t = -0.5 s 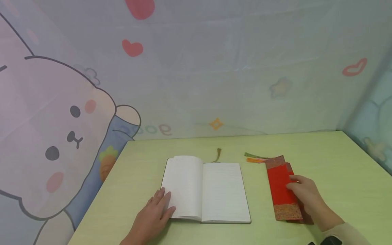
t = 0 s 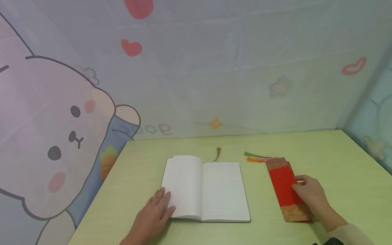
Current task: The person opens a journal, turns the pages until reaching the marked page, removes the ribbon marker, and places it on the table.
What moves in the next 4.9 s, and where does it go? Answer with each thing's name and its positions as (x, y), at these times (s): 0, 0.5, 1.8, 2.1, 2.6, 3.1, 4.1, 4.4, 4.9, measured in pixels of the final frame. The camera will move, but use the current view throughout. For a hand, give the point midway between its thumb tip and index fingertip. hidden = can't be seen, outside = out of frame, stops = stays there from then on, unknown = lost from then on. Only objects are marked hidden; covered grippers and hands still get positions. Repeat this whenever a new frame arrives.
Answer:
right hand: (287, 178) (291, 180) (250, 183) (240, 186) (233, 194) (233, 197) (228, 179) (219, 188) (203, 198)

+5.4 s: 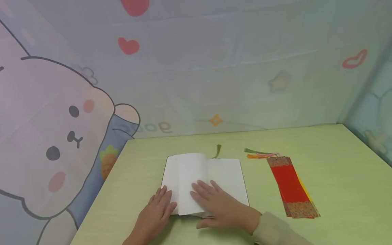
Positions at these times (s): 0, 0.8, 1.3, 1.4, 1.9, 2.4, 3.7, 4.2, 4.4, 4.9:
right hand: (193, 203) (187, 203) (204, 196) (209, 194) (224, 189) (236, 194) (233, 181) (226, 176) (221, 177) (204, 186)

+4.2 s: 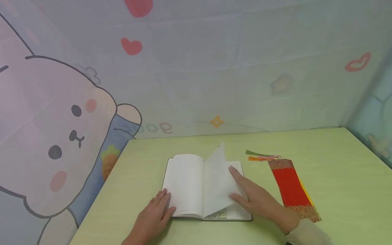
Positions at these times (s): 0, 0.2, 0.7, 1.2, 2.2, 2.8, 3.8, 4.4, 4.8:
cream bookmark with olive tassel: (217, 214) (217, 214) (217, 214) (217, 214) (217, 214) (217, 214) (217, 214) (213, 189) (213, 188)
right hand: (226, 177) (222, 179) (205, 188) (192, 198) (185, 203) (205, 187) (224, 183) (218, 185) (216, 185)

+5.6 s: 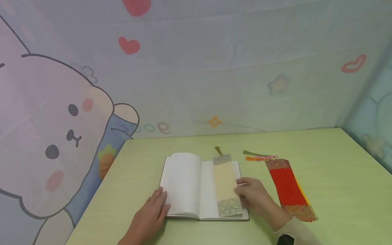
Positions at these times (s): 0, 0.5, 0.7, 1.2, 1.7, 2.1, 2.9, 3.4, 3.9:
journal with white lined pages: (201, 189) (201, 188) (201, 188) (201, 188) (201, 188) (202, 187) (203, 186) (211, 186) (220, 186)
cream bookmark with olive tassel: (226, 185) (235, 185) (240, 185) (253, 186) (268, 186) (277, 187) (287, 188) stops
left hand: (168, 195) (168, 195) (168, 194) (168, 194) (167, 193) (167, 189) (174, 176) (191, 174) (213, 188)
right hand: (231, 182) (239, 182) (244, 182) (257, 183) (271, 184) (280, 185) (289, 184) (286, 177) (280, 170)

